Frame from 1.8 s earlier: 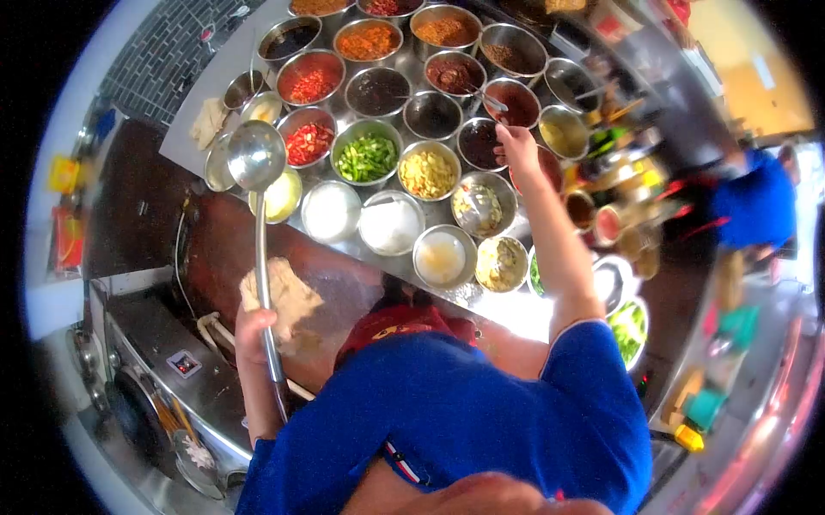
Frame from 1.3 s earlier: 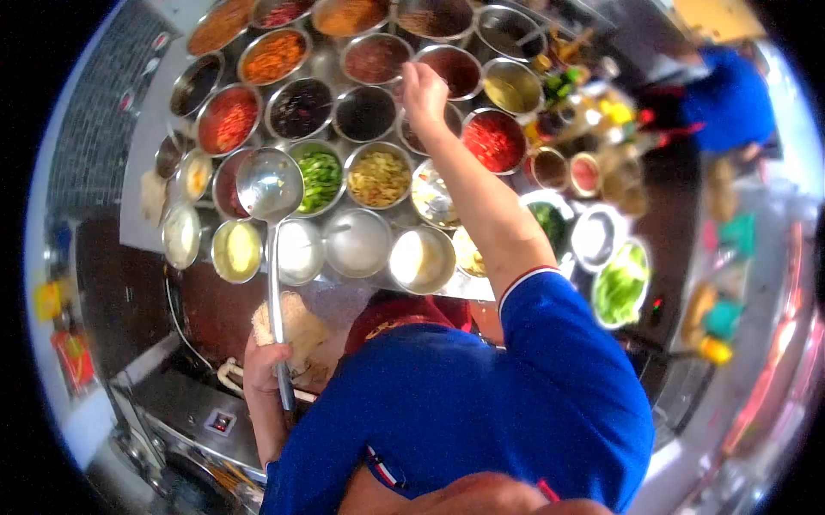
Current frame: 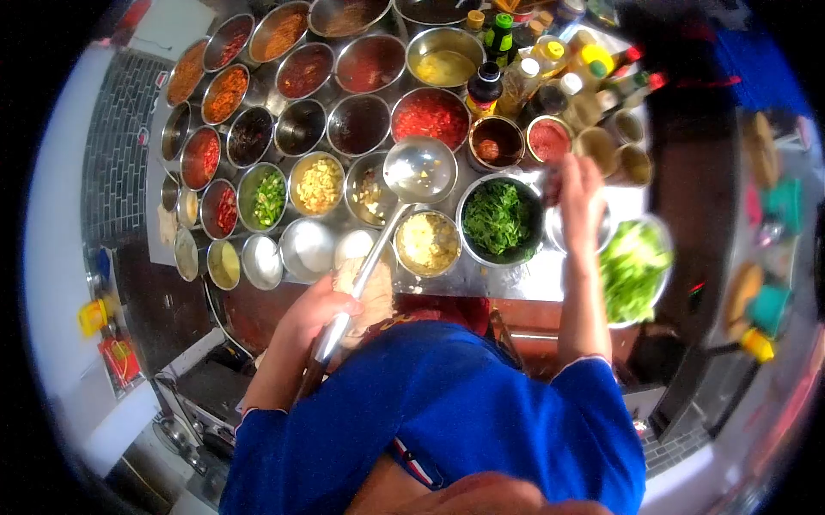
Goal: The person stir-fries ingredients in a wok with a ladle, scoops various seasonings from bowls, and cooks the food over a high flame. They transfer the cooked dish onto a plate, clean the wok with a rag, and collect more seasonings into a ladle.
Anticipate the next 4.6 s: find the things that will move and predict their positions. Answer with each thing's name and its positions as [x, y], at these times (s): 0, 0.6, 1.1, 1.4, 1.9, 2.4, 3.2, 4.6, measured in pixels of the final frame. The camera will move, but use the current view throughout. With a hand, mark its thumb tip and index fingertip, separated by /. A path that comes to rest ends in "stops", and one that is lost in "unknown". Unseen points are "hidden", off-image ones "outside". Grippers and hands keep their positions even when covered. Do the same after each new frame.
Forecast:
long steel ladle: [383, 241] [399, 252] [339, 310] [275, 390] [317, 473] [334, 497] [358, 505] [338, 511]
beige rag: [367, 290] [386, 301] [339, 352] [270, 400] [361, 462] [394, 490] [370, 491] [359, 509]
left hand: [354, 306]/[367, 274] [375, 309]/[389, 285] [332, 359]/[340, 325] [260, 398]/[263, 396] [353, 467]/[349, 461] [399, 502]/[396, 496] [371, 497]/[368, 495] outside
right hand: [568, 156]/[558, 167] [551, 213]/[541, 210] [560, 157]/[573, 144] [342, 364]/[347, 337] [340, 469]/[328, 470] [319, 493]/[318, 494] [349, 507]/[347, 502] [281, 474]/[282, 472]

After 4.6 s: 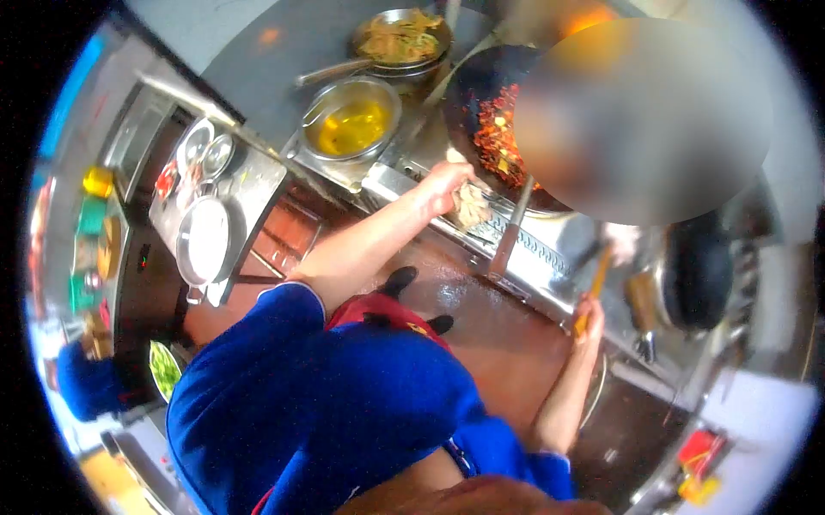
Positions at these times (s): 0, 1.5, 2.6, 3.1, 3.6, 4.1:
long steel ladle: [522, 203] [522, 203] [534, 145] [568, 163] [562, 161] [553, 155]
beige rag: [469, 201] [499, 177] [498, 173] [491, 182] [476, 175] [468, 171]
black wok: [505, 122] [535, 116] [537, 112] [532, 122] [527, 113] [524, 115]
pale meat slices: [621, 242] [533, 138] [511, 110] hidden hidden hidden
left hand: [471, 176]/[473, 172] [504, 149]/[508, 153] [504, 154]/[507, 152] [491, 162]/[495, 159] [480, 157]/[484, 156] [473, 156]/[479, 163]
right hand: [593, 298]/[589, 298] [565, 217]/[557, 221] [543, 206]/[553, 180] [583, 219]/[587, 185] [582, 237]/[586, 198] [573, 243]/[578, 204]

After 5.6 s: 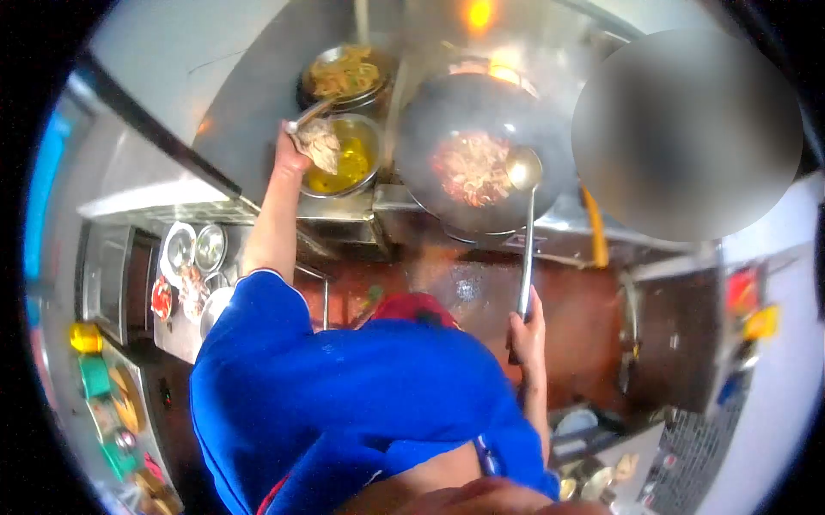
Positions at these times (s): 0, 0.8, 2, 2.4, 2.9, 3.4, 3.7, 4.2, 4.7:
long steel ladle: [530, 225] [535, 216] [581, 276] [629, 388] [588, 463] [578, 469] [567, 472] [566, 479] [577, 470]
beige rag: [318, 144] [357, 201] [372, 195] [601, 396] [572, 453] [593, 452] [582, 454] [577, 462] [585, 453]
perforated steel skimmer: [343, 75] [383, 80] [341, 63] stops
fried slices with green vegetables: [344, 73] [382, 76] [488, 168] stops
left hand: [293, 118]/[313, 115] [350, 180]/[357, 166] [365, 159]/[380, 156] [597, 394]/[599, 387] [576, 456]/[581, 449] [591, 454]/[580, 453] [580, 455]/[573, 455] [572, 465]/[567, 465] [584, 456]/[573, 457]
right hand: [514, 316]/[531, 287] [512, 307]/[532, 281] [533, 355]/[549, 330] [556, 434]/[560, 423] outside outside outside outside outside

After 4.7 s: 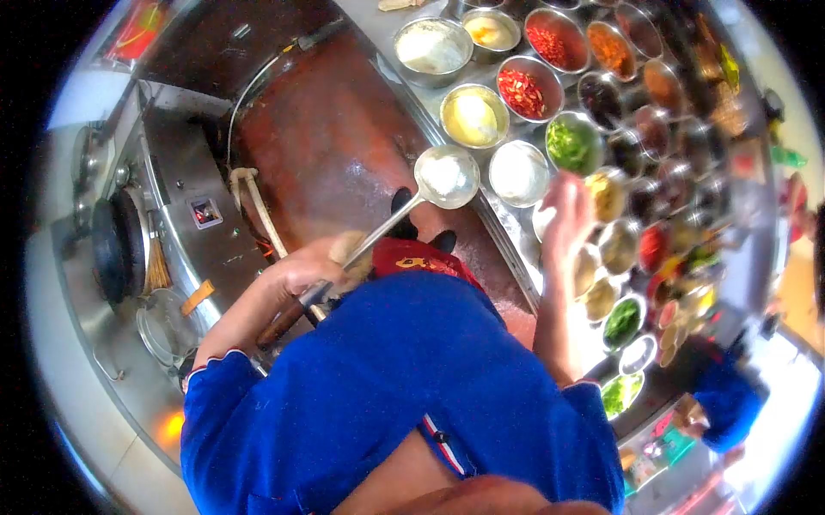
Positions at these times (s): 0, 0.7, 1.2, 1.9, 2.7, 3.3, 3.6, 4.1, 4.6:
long steel ladle: [391, 223] [354, 163] [318, 128] [305, 116] [201, 219] [140, 366] [134, 377] [140, 366] [144, 389]
beige rag: [349, 259] [316, 204] [290, 169] [279, 152] [241, 229] [297, 437] [288, 426] [261, 429] [248, 427]
black wok: [240, 416] [240, 416] [240, 416] [240, 416] [240, 416] [237, 425] [237, 426] [220, 434] [214, 435]
fried slices with green vegetables: [251, 410] [251, 410] [251, 410] [251, 410] [251, 410] [244, 422] [245, 421] [229, 431] [221, 431]
left hand: [349, 283]/[372, 256] [313, 224]/[339, 196] [286, 182]/[307, 158] [274, 166]/[298, 144] [247, 233]/[243, 217] [292, 454]/[287, 443] [285, 435]/[281, 427] [261, 444]/[256, 432] [246, 436]/[246, 430]
right hand: [567, 182]/[560, 175] [535, 111]/[527, 105] [479, 45]/[474, 48] [491, 42]/[486, 42] [282, 269]/[278, 261] [160, 358]/[159, 351] [140, 365]/[141, 363] [144, 357]/[144, 357] [143, 376]/[147, 373]

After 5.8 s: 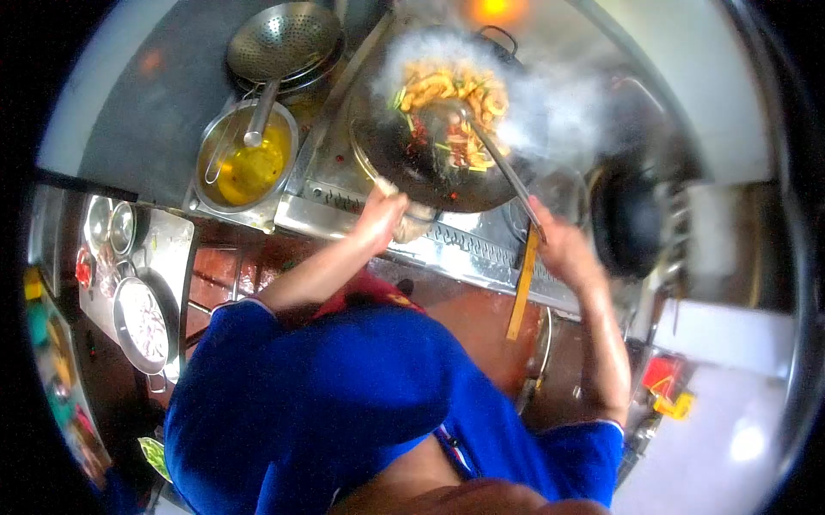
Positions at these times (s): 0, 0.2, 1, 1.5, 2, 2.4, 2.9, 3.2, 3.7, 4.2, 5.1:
long steel ladle: [496, 157] [518, 203] [488, 134] [499, 247] [566, 487] outside outside outside outside outside outside
beige rag: [409, 219] [400, 222] [405, 203] [391, 230] [375, 317] [485, 486] outside outside outside outside outside
black wok: [441, 122] [435, 124] [446, 98] [490, 150] [505, 329] [512, 507] hidden hidden hidden hidden hidden
fried slices with green vegetables: [449, 103] [441, 91] [451, 71] [474, 160] [482, 337] [491, 505] hidden hidden hidden hidden hidden
left hand: [405, 199]/[403, 188] [398, 200]/[392, 179] [400, 187]/[397, 175] [388, 214]/[387, 201] [388, 310]/[392, 300] [486, 491]/[495, 481] outside outside outside outside outside
right hand: [554, 252]/[538, 207] [592, 303]/[574, 248] [528, 230]/[521, 186] [473, 361]/[494, 332] [494, 509]/[519, 502] outside outside outside outside outside outside

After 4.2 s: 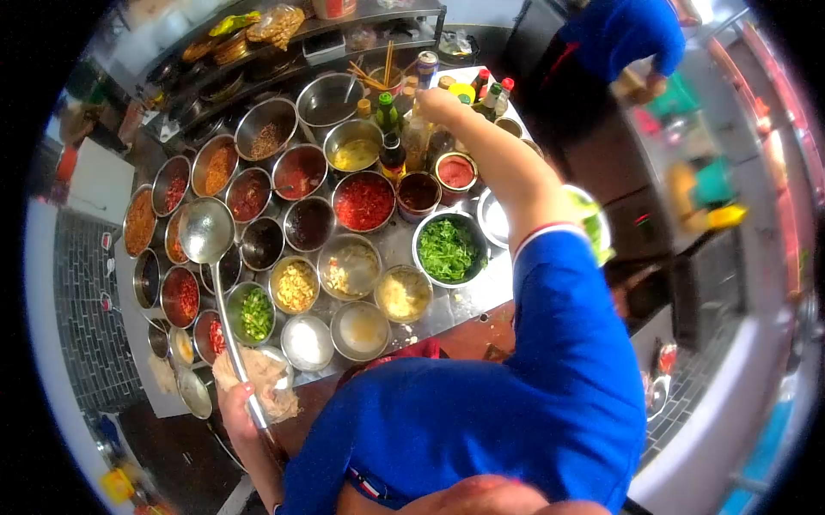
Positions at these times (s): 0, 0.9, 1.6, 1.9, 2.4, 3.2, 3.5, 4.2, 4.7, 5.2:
long steel ladle: [222, 303] [275, 286] [313, 309] [318, 321] [326, 331] [329, 324] [331, 321] [330, 308] [308, 281] [302, 282]
beige rag: [262, 382] [271, 364] [298, 371] [301, 372] [315, 365] [318, 356] [319, 353] [315, 342] [289, 340] [294, 341]
oil bottle with yellow cap: [418, 126] [504, 309] [508, 304] [498, 256] [472, 219] [469, 194] [469, 198] [453, 204] [450, 82] [429, 103]
left hand: [242, 384]/[247, 377] [257, 369]/[267, 331] [286, 372]/[298, 340] [295, 369]/[306, 347] [312, 365]/[319, 349] [316, 357]/[322, 338] [319, 353]/[325, 339] [314, 347]/[325, 333] [286, 344]/[295, 314] [285, 345]/[291, 319]
right hand: [424, 105]/[423, 100] [514, 291]/[529, 286] [492, 292]/[520, 289] [487, 269]/[512, 240] [465, 218]/[460, 204] [461, 202]/[463, 200] [463, 206]/[466, 205] [462, 206]/[459, 190] [439, 79]/[470, 43] [423, 103]/[432, 84]

